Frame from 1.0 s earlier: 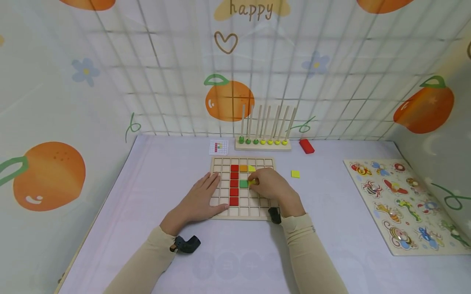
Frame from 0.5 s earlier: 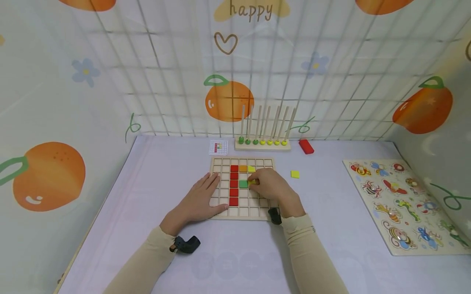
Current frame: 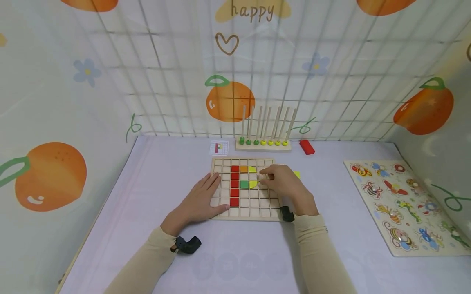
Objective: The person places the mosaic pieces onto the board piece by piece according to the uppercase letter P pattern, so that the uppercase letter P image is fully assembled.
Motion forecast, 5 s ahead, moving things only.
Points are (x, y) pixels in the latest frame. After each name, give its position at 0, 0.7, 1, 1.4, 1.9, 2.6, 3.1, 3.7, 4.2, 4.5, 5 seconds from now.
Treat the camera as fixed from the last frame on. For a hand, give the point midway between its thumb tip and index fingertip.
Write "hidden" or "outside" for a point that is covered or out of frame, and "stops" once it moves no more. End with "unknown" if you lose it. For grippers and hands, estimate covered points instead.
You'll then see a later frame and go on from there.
yellow square mosaic piece: (297, 174) (297, 174) (297, 174) (294, 176) (293, 176) (291, 175) (281, 172) (262, 173) (256, 173) (252, 175) (253, 176)
right hand: (258, 178) (295, 177) (298, 177) (297, 178) (293, 179) (293, 177) (282, 174) (262, 175) (255, 175) (253, 176) (252, 177)

